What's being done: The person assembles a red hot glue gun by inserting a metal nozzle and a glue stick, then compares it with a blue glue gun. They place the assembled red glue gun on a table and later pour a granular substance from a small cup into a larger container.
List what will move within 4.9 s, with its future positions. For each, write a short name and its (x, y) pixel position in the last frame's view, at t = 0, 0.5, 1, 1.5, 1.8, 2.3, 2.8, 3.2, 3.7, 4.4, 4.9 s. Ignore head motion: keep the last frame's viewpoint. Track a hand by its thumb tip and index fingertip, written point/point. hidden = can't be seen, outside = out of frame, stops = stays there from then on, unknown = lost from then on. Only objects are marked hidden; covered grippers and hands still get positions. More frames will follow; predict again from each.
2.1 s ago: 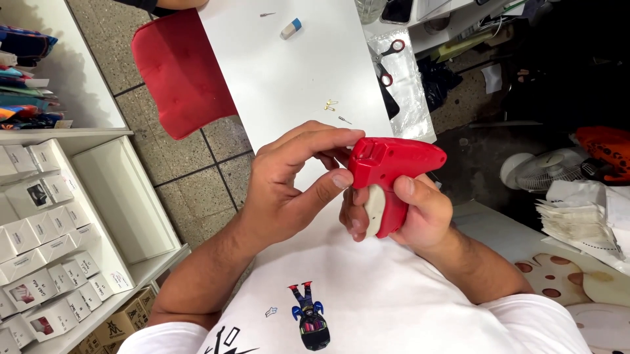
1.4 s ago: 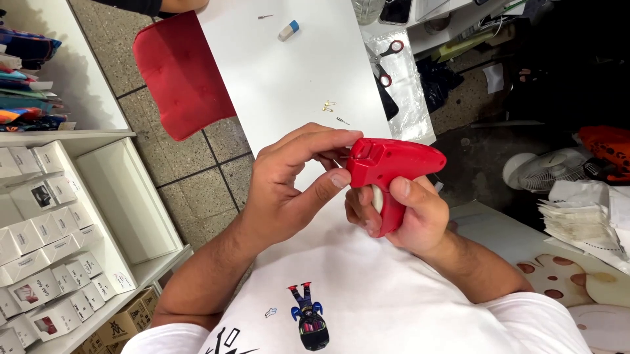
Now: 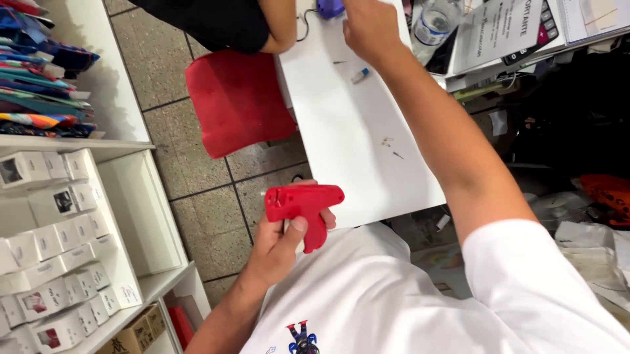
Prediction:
red tagging gun with white trigger: (304, 208) (239, 190) (290, 147) (279, 158) (322, 203) (329, 201) (344, 197) (341, 185) stops
blue tagging gun with white trigger: (331, 7) outside (341, 144) (345, 152) (404, 212) (407, 277) (383, 278) (385, 274) (381, 276) stops
left hand: (302, 217)/(315, 187) (247, 198)/(264, 168) (321, 201)/(312, 129) (317, 190)/(299, 139) (347, 246)/(343, 174) (322, 218)/(353, 157) (375, 270)/(361, 147) (364, 252)/(367, 175) (362, 249)/(372, 182) (358, 240)/(368, 162) (355, 242)/(365, 165)
right hand: (346, 25)/(346, 7) (371, 9)/outside (345, 149)/(340, 148) (372, 205)/(381, 199) (400, 228)/(359, 177) (424, 271)/(371, 281) (394, 273)/(353, 284) (392, 269)/(354, 297) (385, 277)/(348, 300) stops

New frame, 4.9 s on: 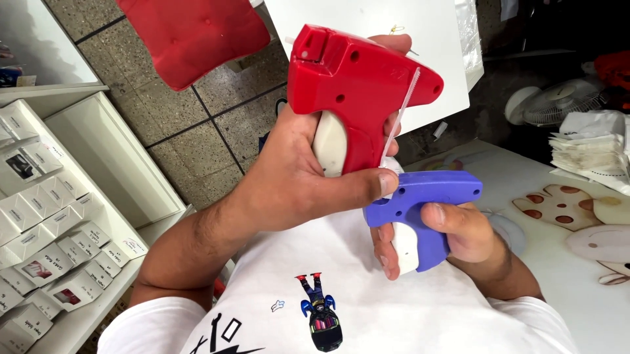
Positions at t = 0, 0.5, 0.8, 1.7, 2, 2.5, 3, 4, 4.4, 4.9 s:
red tagging gun with white trigger: (359, 92) (339, 94) (327, 80) (343, 90) (365, 121) (390, 152) (404, 174) (378, 177) (295, 202) (237, 204)
blue tagging gun with white trigger: (421, 212) (421, 204) (438, 189) (478, 150) (486, 140) (500, 141) (492, 139) (479, 73) hidden hidden
left hand: (399, 178)/(401, 56) (379, 179)/(371, 49) (341, 86)/(351, 79) (350, 88)/(345, 66) (370, 131)/(349, 91) (391, 167)/(380, 96) (398, 197)/(423, 112) (365, 197)/(392, 126) (277, 220)/(321, 149) (212, 216)/(275, 149)
right hand: (429, 212)/(385, 241) (430, 206)/(382, 224) (453, 195)/(396, 208) (493, 151)/(419, 153) (515, 130)/(432, 138) (533, 138)/(455, 149) (527, 133)/(453, 149) (533, 51)/(449, 43) unknown

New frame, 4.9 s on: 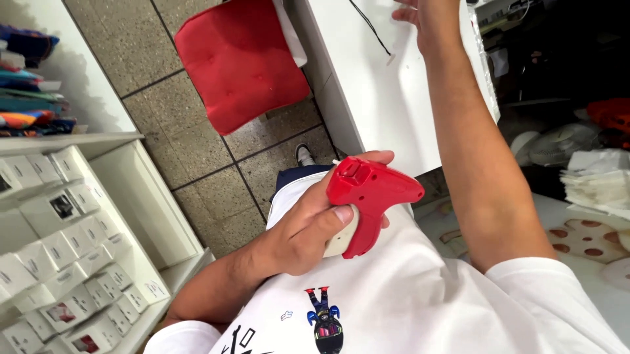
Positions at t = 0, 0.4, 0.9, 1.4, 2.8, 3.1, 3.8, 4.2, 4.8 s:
red tagging gun with white trigger: (369, 199) (357, 187) (360, 185) (354, 177) (413, 117) (416, 102) (410, 112) stops
small metal needle: hidden hidden hidden hidden outside outside (363, 1) outside outside
left hand: (351, 208)/(383, 161) (338, 194)/(375, 157) (344, 188)/(381, 178) (340, 178)/(378, 155) (403, 140)/(417, 95) (408, 123)/(417, 86) (374, 194)/(361, 175) (274, 213)/(268, 195) (174, 207)/(168, 187)

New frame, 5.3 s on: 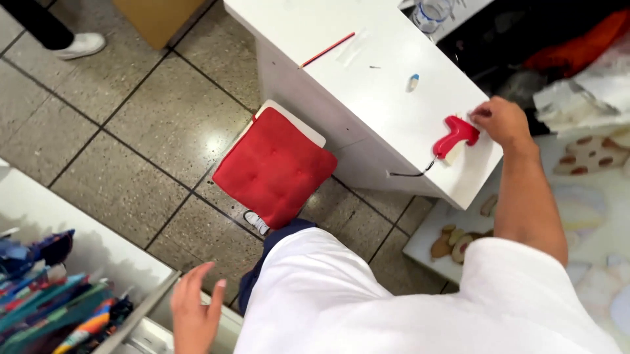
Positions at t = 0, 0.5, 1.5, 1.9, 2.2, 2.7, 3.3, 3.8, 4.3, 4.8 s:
left hand: (222, 283)/(212, 265) (153, 253)/(151, 233) (73, 93)/(84, 79) outside outside outside outside outside outside outside
right hand: (474, 117)/(472, 118) (398, 84)/(400, 85) (200, 70)/(201, 64) outside outside outside outside outside outside outside

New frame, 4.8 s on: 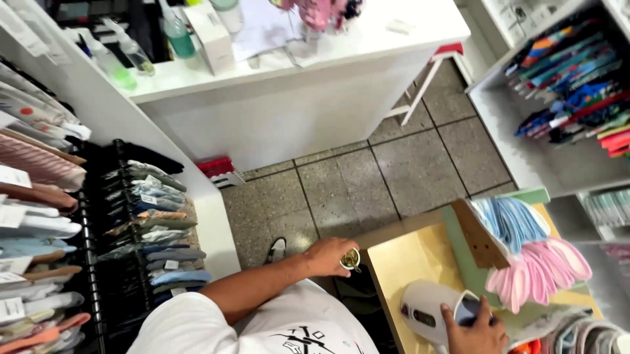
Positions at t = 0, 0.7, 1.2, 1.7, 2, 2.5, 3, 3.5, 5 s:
pale green mate cup with metal straw: (349, 259) (348, 252) (347, 254) (353, 266) (361, 273) (385, 269) (397, 259) (402, 258) (429, 332)
white electric kettle with gray-purple lid: (443, 313) (444, 316) (444, 317) (436, 308) (440, 308) (438, 301) (435, 297) (422, 298) outside
left hand: (349, 274)/(357, 249) (345, 270)/(358, 247) (344, 272)/(356, 248) (348, 285)/(367, 257) (359, 289)/(374, 266) (378, 283)/(397, 266) (387, 273)/(410, 258) (390, 272)/(411, 261) (413, 338)/(447, 335)
right hand: (445, 302)/(486, 295) (448, 308)/(487, 303) (449, 309)/(491, 304) (436, 302)/(478, 300) (436, 297)/(478, 294) (433, 287)/(472, 285) (431, 281)/(473, 283) (456, 335)/(447, 337) outside

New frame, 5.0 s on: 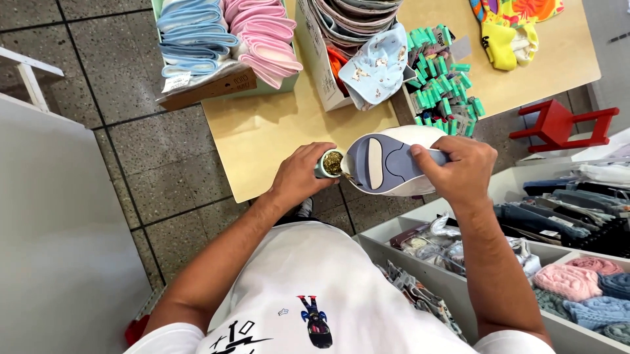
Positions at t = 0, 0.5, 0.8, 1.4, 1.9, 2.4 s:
pale green mate cup with metal straw: (332, 163) (335, 163) (333, 164) (357, 245) (339, 229) (328, 188)
white electric kettle with gray-purple lid: (392, 162) (398, 161) (396, 160) (344, 148) (319, 134) (317, 135)
left hand: (336, 181)/(335, 145) (342, 182)/(338, 146) (342, 185)/(336, 147) (364, 261)/(361, 205) (342, 244)/(350, 194) (332, 198)/(337, 154)
right hand: (414, 142)/(436, 158) (420, 139)/(442, 158) (445, 135)/(450, 159) (398, 143)/(393, 158) (366, 131)/(364, 147) (367, 132)/(360, 146)

